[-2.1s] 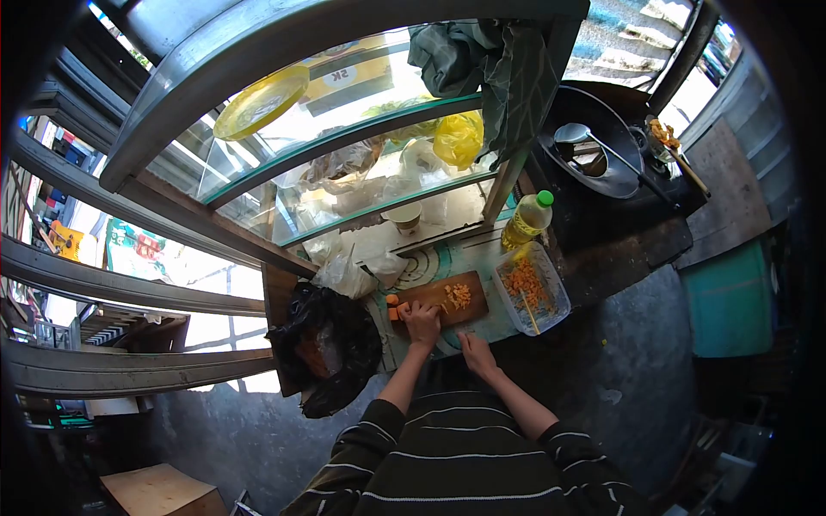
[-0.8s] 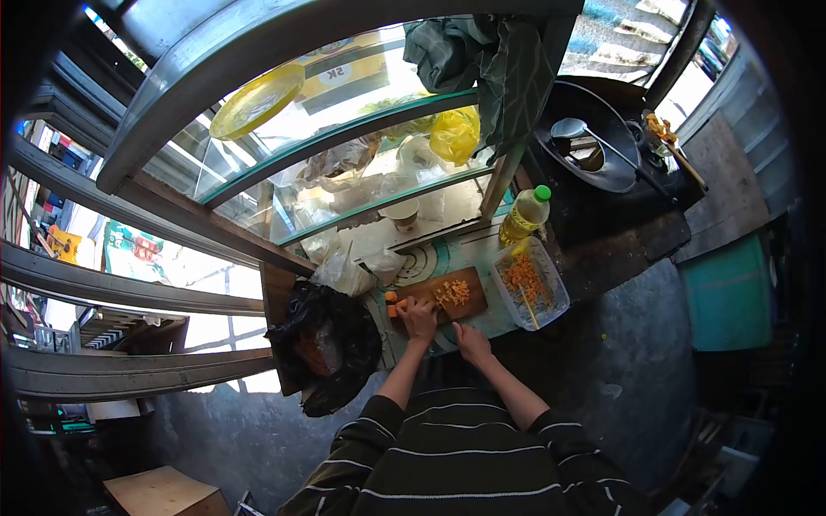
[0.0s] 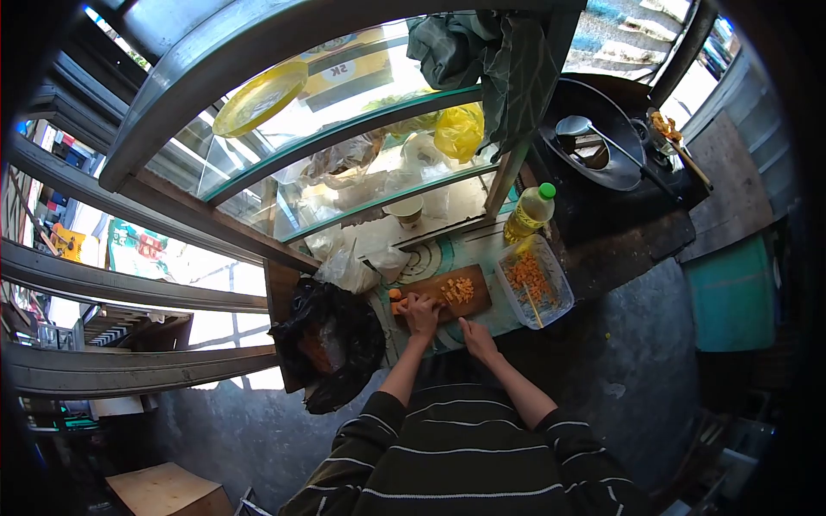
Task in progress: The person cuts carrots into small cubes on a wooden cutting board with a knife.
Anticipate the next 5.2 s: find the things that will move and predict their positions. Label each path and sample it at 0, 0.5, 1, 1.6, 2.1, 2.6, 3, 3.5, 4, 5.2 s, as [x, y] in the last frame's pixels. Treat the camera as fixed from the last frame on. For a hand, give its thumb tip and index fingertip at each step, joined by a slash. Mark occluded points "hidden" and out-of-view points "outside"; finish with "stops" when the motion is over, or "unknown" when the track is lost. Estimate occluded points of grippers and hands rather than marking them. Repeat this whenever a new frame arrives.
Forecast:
kitchen knife: [457, 316] [454, 316] [454, 318] [456, 323] [457, 321] [457, 323] [455, 321] [470, 320] [481, 313] [486, 322]
left hand: [439, 306]/[435, 303] [438, 305]/[435, 302] [440, 306]/[436, 303] [437, 306]/[434, 304] [439, 305]/[436, 304] [438, 305]/[435, 305] [439, 305]/[435, 304] [444, 305]/[439, 302] [456, 291]/[447, 281] [466, 291]/[450, 272]
right hand: [461, 319]/[464, 331] [459, 320]/[465, 333] [460, 322]/[465, 334] [462, 328]/[465, 340] [463, 328]/[470, 342] [462, 328]/[468, 342] [460, 324]/[464, 336] [473, 327]/[477, 332] [489, 330]/[497, 332] [499, 331]/[488, 345]

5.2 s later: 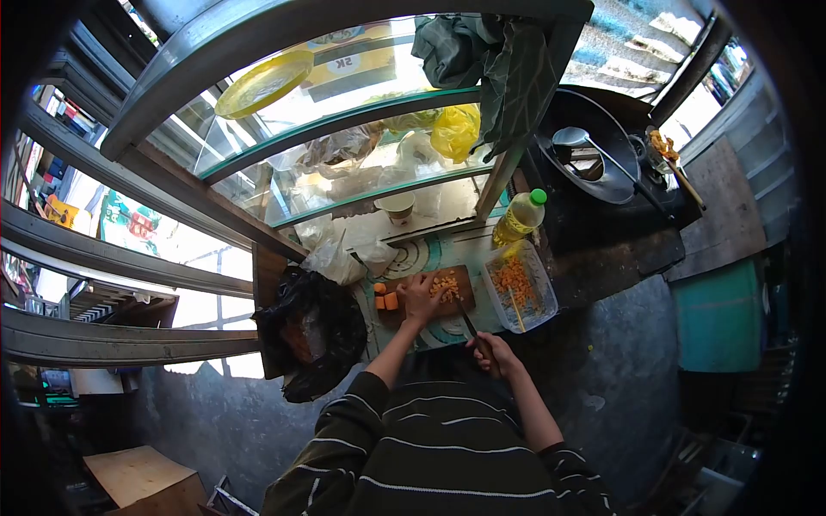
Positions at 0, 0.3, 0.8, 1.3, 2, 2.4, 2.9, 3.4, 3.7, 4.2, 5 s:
kitchen knife: [469, 322] [464, 325] [478, 316] [480, 318] [435, 324] [453, 313] [449, 320] [447, 320] [453, 320] [453, 325] [456, 330]
thick carrot chunk: [379, 303] [379, 303] [379, 303] [379, 303] [379, 303] [379, 303] [379, 303] [379, 303] [379, 303] [374, 304] [424, 298]
left hand: [451, 291]/[437, 270] [455, 296]/[448, 277] [428, 283]/[422, 270] [428, 289]/[428, 280] [407, 286]/[407, 279] [394, 299]/[394, 292] [381, 300]/[379, 292] [397, 312]/[387, 289] [392, 308]/[373, 287] [382, 310]/[370, 303] [430, 306]/[419, 291]
right hand: [481, 332]/[470, 345] [475, 333]/[464, 346] [481, 315]/[473, 325] [481, 319]/[477, 327] [440, 322]/[444, 329] [453, 313]/[452, 327] [450, 318]/[450, 330] [450, 319]/[451, 331] [459, 318]/[458, 329] [459, 323]/[460, 334] [462, 327]/[462, 338]

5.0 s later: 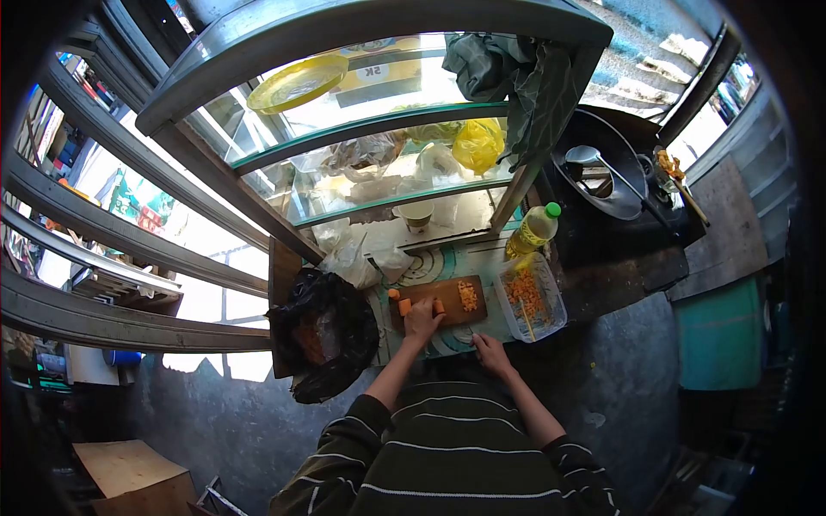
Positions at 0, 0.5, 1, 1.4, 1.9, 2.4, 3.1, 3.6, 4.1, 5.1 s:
kitchen knife: [469, 338] [452, 327] [465, 329] [457, 329] [455, 330] [455, 329] [455, 327] [456, 332] stops
right hand: [474, 335]/[473, 346] [457, 330]/[456, 345] [470, 328]/[465, 343] [464, 332]/[461, 347] [462, 335]/[464, 346] [459, 333]/[463, 345] [464, 331]/[466, 350] [462, 336]/[463, 349] [462, 335]/[463, 348] [469, 339]/[474, 356]

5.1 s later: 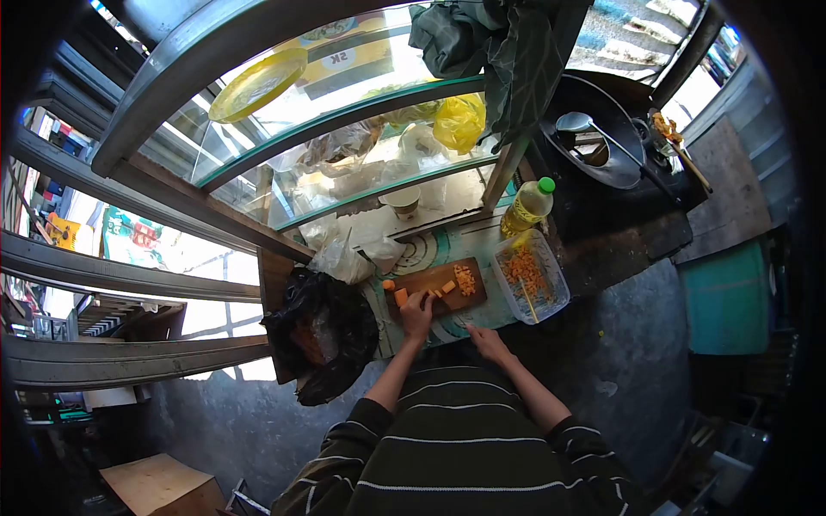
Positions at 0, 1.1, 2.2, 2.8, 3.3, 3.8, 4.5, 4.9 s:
kitchen knife: [460, 321] [466, 328] [478, 326] [470, 326] [469, 326] [469, 325] [470, 325] [461, 316]
thick carrot chunk: [429, 294] [412, 291] [405, 284] stops
left hand: [432, 295]/[426, 290] [414, 318]/[418, 301] [442, 283]/[438, 281] [423, 294]/[420, 287] [399, 278]/[392, 273] [381, 279]/[377, 273] [423, 294]/[423, 280] [441, 299]/[437, 286]

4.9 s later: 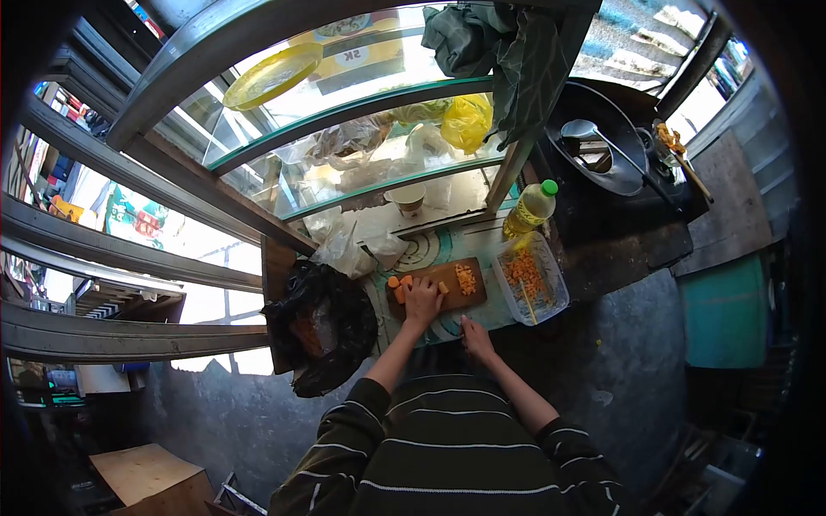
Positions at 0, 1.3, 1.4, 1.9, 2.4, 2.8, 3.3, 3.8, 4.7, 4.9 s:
left hand: [441, 297]/[438, 284] [438, 294]/[435, 268] [439, 293]/[444, 267] [443, 294]/[444, 287] [446, 290]/[444, 284] [446, 291]/[444, 286] stops

